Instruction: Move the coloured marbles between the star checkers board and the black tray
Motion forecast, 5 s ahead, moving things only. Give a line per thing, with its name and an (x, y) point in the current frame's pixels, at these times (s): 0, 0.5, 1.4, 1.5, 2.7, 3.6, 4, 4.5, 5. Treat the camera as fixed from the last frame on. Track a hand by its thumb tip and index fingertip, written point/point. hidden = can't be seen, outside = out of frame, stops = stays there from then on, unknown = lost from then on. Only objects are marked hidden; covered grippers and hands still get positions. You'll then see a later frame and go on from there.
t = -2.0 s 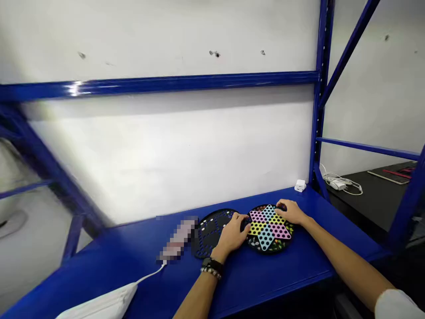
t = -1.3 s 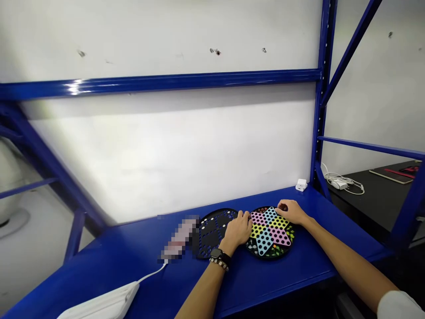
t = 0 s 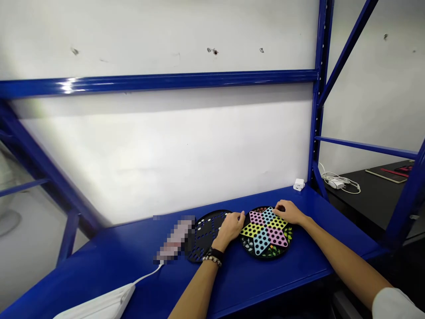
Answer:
left hand: (243, 210)/(242, 226) (237, 216)/(236, 219) (245, 225)/(245, 231) (245, 224)/(246, 230) (255, 220)/(251, 223) (240, 210)/(238, 222) (243, 217)/(242, 219) (251, 220)/(247, 231) (244, 219)/(239, 227)

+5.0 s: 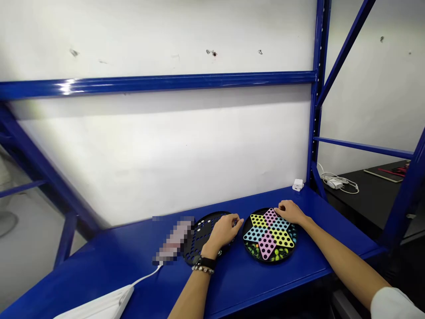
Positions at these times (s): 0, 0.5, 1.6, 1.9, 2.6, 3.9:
star checkers board: (270, 233) (270, 233) (266, 220) (268, 228) stops
left hand: (242, 220)/(238, 228) (249, 227)/(246, 230) (248, 222)/(246, 215) (247, 220)/(246, 223) (250, 222)/(247, 223) (234, 211)/(233, 220)
right hand: (276, 209)/(282, 214) (281, 211)/(284, 214) (276, 206)/(278, 204) (278, 204)/(281, 209) stops

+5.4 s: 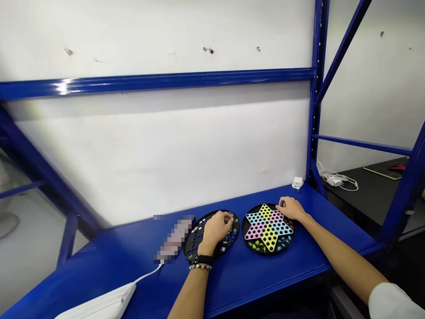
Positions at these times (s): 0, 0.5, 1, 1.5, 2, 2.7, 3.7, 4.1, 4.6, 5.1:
star checkers board: (268, 227) (268, 227) (270, 228) (271, 228) (272, 224) (272, 228) stops
left hand: (231, 219)/(231, 220) (245, 220)/(245, 222) (250, 225)/(250, 225) (252, 223)/(247, 231) (246, 220)/(249, 217) (255, 220)/(251, 220) (253, 220)/(250, 229) (253, 220)/(249, 232) (256, 223)/(253, 231) (254, 217)/(251, 231)

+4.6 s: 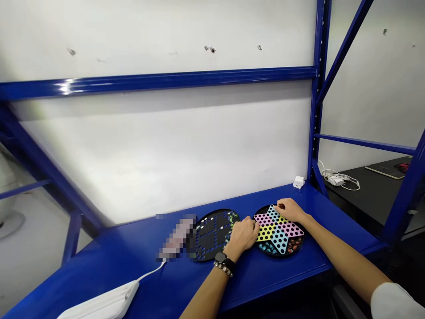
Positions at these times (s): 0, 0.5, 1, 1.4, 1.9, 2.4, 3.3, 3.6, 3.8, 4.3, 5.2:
star checkers board: (277, 229) (276, 229) (275, 226) (274, 221) (275, 223) (273, 226) (273, 226) (273, 226) (273, 227) (275, 226) (273, 229)
left hand: (258, 221)/(254, 230) (255, 216)/(252, 230) (237, 214)/(233, 221) (246, 218)/(248, 221) (250, 220)/(252, 225) (256, 219)/(252, 222) (240, 211)/(238, 219) (241, 218)/(236, 222) (246, 218)/(243, 220) (249, 220)/(248, 223) (256, 222)/(252, 224)
right hand: (275, 206)/(283, 212) (275, 206)/(283, 211) (273, 205)/(282, 210) (275, 205)/(281, 203) (277, 206)/(281, 206) (276, 206)/(285, 209) (276, 206)/(285, 209) (275, 207)/(281, 208) (271, 215)/(271, 209) (275, 207)/(286, 210) (274, 210)/(283, 212)

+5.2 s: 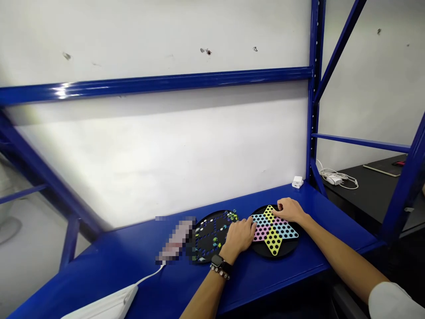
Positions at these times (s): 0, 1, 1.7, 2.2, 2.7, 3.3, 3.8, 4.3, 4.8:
left hand: (255, 222)/(252, 225) (255, 223)/(249, 233) (254, 223)/(249, 234) (235, 220)/(231, 227) (255, 225)/(254, 228) (256, 226)/(252, 238) (251, 219)/(249, 230) (249, 221)/(248, 221) (252, 223)/(248, 235)

